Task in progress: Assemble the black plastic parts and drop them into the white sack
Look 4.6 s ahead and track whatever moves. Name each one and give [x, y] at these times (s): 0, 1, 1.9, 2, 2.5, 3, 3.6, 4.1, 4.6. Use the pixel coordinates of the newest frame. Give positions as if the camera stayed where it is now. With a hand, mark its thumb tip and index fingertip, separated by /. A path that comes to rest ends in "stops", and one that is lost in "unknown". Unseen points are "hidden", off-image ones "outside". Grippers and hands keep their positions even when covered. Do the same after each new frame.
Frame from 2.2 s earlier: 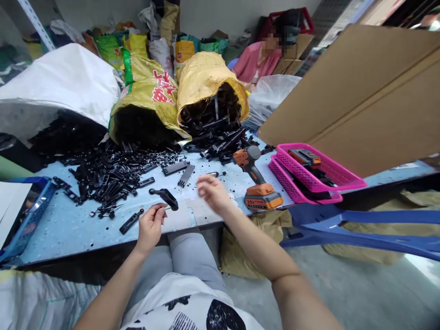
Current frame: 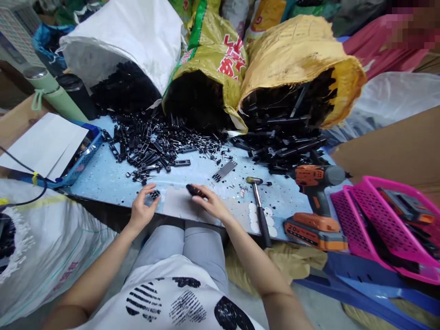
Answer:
wide black plastic bar: [195, 192] [202, 198] [194, 202] [195, 201] [192, 200] [194, 201] [191, 202] [188, 198] [188, 198]
short black plastic link: [154, 194] [195, 195] hidden hidden hidden hidden hidden [177, 209] [177, 209]
narrow black plastic arm: hidden hidden hidden [261, 170] [208, 216] [205, 214] [206, 208] [214, 207] [214, 207]
grey-black ribbed plastic bar: [224, 170] [224, 170] [224, 170] [224, 170] [224, 170] [224, 170] [224, 170] [225, 171] [250, 163]
left hand: [157, 196]/[156, 190] [195, 198]/[198, 187] [191, 203]/[196, 195] [194, 206]/[198, 198] [194, 203]/[198, 197] [203, 217]/[201, 199] [198, 211]/[198, 200] [203, 156]/[208, 154] [187, 169]/[188, 166]
right hand: [193, 198]/[190, 188] [202, 199]/[196, 184] unknown

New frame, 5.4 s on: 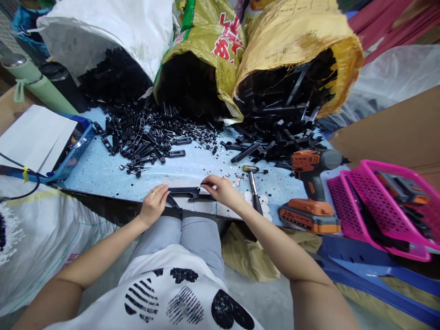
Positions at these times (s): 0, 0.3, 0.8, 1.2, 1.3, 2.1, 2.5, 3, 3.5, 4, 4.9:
wide black plastic bar: [183, 191] [182, 191] [190, 191] [197, 199] [195, 201] [206, 209] hidden hidden hidden hidden hidden
narrow black plastic arm: [203, 197] [200, 197] [202, 197] [209, 204] [208, 206] [221, 216] hidden hidden hidden hidden hidden
wide black plastic bar: hidden hidden hidden hidden hidden hidden hidden [201, 167] [194, 186] [196, 191] [192, 198]
short black plastic link: hidden hidden hidden hidden hidden hidden hidden [151, 147] [177, 181] [181, 182] hidden
left hand: [166, 191]/[169, 187] [171, 195]/[173, 188] [186, 203]/[189, 190] [197, 210]/[193, 197] [195, 209]/[192, 198] [196, 214]/[206, 191] [176, 140]/[170, 132] [152, 149]/[149, 143] [182, 181]/[182, 173] [187, 184]/[188, 173] [188, 196]/[200, 192]
right hand: [203, 186]/[202, 186] [201, 192]/[195, 191] [203, 202]/[196, 189] [211, 197]/[222, 195] [210, 200]/[221, 198] [192, 172]/[191, 159] [209, 126]/[214, 119] [200, 179]/[202, 170] [193, 176]/[189, 165] [195, 180]/[190, 168] [248, 147]/[247, 143]

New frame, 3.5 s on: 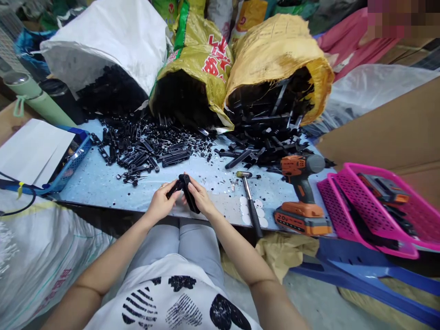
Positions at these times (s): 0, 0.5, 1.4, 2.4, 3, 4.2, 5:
wide black plastic bar: [190, 193] [192, 198] [189, 205] [183, 198] [183, 198] [185, 200] [186, 193]
short black plastic link: [173, 189] [177, 189] hidden hidden hidden hidden [178, 204]
narrow black plastic arm: hidden hidden [236, 154] [219, 182] [214, 182] [201, 204] [214, 200]
left hand: [178, 189]/[178, 181] [182, 191]/[184, 181] [185, 204]/[196, 199] [199, 186]/[202, 181] [194, 184]/[197, 180] [195, 210]/[193, 197] [191, 166]/[189, 164]
right hand: [189, 184]/[185, 173] [190, 187]/[186, 175] [240, 154]/[239, 151] [232, 178]/[229, 174] [390, 177]/[426, 180] [203, 208]/[206, 203] [209, 156]/[207, 151]

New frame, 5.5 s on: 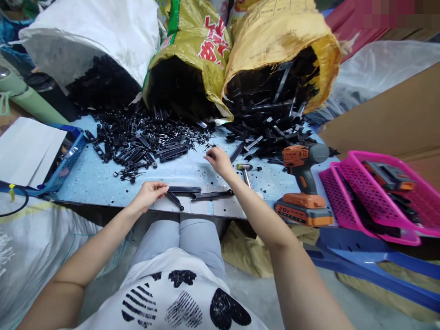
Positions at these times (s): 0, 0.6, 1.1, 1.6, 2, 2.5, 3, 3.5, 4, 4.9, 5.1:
wide black plastic bar: [184, 190] [181, 191] [192, 190] [207, 258] hidden hidden hidden hidden hidden hidden hidden
narrow black plastic arm: [212, 194] [209, 196] [206, 197] [231, 262] hidden hidden hidden hidden hidden hidden hidden
wide black plastic bar: hidden hidden hidden hidden hidden [203, 159] [205, 190] [198, 186] [191, 190] [185, 192] [186, 193]
left hand: [171, 187]/[169, 186] [170, 193]/[174, 185] [193, 194]/[187, 189] [184, 256]/[210, 231] [179, 172]/[180, 159] [133, 146]/[131, 143] [174, 182]/[178, 170] [185, 184]/[187, 172] [176, 184]/[175, 174] [187, 196]/[192, 189] [193, 198]/[195, 190]
right hand: [205, 156]/[205, 153] [199, 191]/[198, 193] [205, 202]/[214, 195] [199, 219]/[186, 206] [198, 123]/[202, 122] [204, 164]/[207, 152] [210, 196]/[214, 178] [196, 185]/[190, 172] [197, 177]/[195, 165] [202, 207]/[202, 200] [200, 210]/[202, 204]

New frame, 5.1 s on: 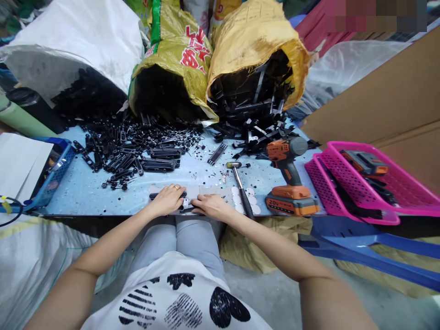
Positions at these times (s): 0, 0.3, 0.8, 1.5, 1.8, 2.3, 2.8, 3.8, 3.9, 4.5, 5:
wide black plastic bar: [179, 195] [178, 197] [175, 198] [178, 195] [178, 195] [176, 195] [170, 195] [186, 197] [188, 197] [184, 198] [179, 204]
narrow black plastic arm: [190, 206] [190, 203] [188, 201] [201, 201] [207, 200] [197, 200] [204, 199] [198, 201] [199, 201] [199, 202] [194, 207]
left hand: [185, 200]/[187, 192] [189, 209]/[184, 190] [185, 205]/[182, 192] [195, 153]/[198, 151] [196, 155]/[197, 158] [160, 184]/[159, 182] [160, 193]/[163, 191] [188, 209]/[185, 194] [192, 208]/[189, 196] [185, 210]/[184, 192] [177, 199]/[170, 200]
right hand: [193, 210]/[195, 204] [189, 207]/[194, 202] [189, 204]/[193, 199] [210, 186]/[212, 184] [249, 163]/[245, 163] [195, 194]/[193, 194] [173, 196]/[170, 189] [194, 207]/[191, 192] [195, 207]/[190, 193] [200, 206]/[209, 196] [195, 213]/[206, 202]

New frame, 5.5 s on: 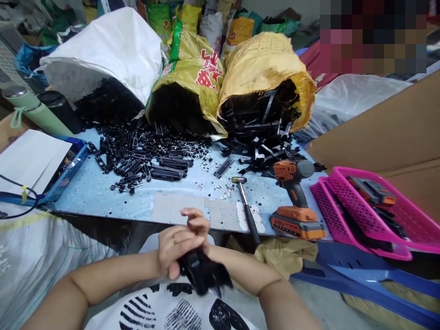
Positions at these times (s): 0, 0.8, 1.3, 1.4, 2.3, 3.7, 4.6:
wide black plastic bar: hidden [194, 129] [202, 205] [206, 203] [202, 205] [193, 193] [186, 203]
short black plastic link: hidden hidden [141, 168] [144, 173] [187, 201] [187, 196] [171, 199]
right hand: [170, 232]/[170, 224] [194, 134]/[198, 127] [216, 201]/[212, 194] [216, 194]/[217, 186] [196, 198]/[191, 185] [193, 198]/[192, 178] [187, 188]/[184, 178]

